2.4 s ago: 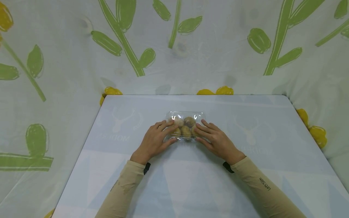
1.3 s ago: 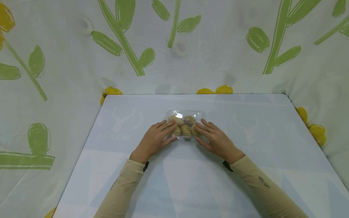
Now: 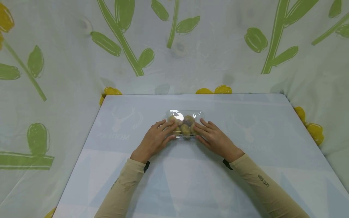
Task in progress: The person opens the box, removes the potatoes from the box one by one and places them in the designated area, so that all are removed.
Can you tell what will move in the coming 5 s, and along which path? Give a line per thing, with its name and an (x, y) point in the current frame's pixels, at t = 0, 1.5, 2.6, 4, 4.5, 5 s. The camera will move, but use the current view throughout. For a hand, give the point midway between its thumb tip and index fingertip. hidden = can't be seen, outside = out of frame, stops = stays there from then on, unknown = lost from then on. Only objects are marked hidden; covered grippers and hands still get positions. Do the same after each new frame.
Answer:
clear plastic box's hinged lid: (185, 120) (185, 112) (186, 101) (185, 95) (185, 96) (185, 103)
left hand: (175, 132) (166, 115) (165, 102) (166, 105) (166, 106) (166, 109)
right hand: (195, 134) (202, 116) (206, 95) (203, 102) (201, 105) (201, 108)

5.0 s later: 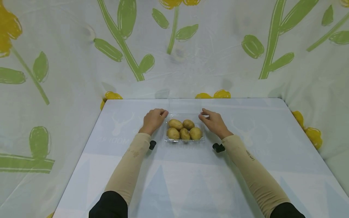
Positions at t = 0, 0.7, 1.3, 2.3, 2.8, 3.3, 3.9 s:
left hand: (166, 112) (163, 110) (165, 123) (169, 134) stops
right hand: (200, 112) (203, 111) (210, 109) (190, 124) (182, 129) (180, 134) (180, 135)

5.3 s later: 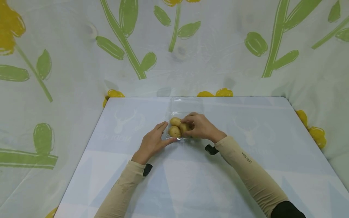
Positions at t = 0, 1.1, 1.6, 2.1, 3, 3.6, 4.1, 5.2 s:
small brownish potato: (185, 128) (195, 120) (209, 114) (220, 114) (225, 119) stops
right hand: (181, 129) (192, 121) (206, 114) (218, 113) (222, 118) (222, 119) (220, 119) (221, 114)

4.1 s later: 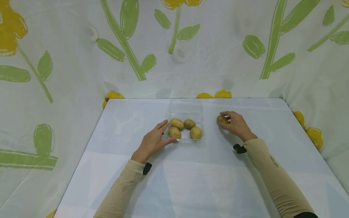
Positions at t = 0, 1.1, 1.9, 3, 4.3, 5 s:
right hand: (219, 120) (220, 115) (203, 116) (191, 134) (186, 136) (187, 137)

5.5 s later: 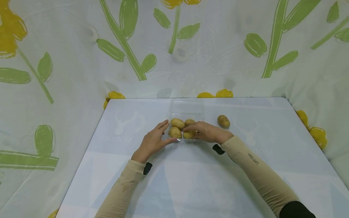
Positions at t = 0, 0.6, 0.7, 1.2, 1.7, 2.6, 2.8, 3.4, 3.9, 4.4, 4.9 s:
small yellow potato: (189, 134) (189, 131) (189, 130) (191, 127) (204, 120) (231, 116) (235, 115) (241, 116) (240, 119) (238, 122) (237, 122)
right hand: (187, 136) (186, 133) (187, 132) (189, 129) (202, 123) (229, 117) (234, 116) (239, 116) (238, 119) (236, 121) (235, 122)

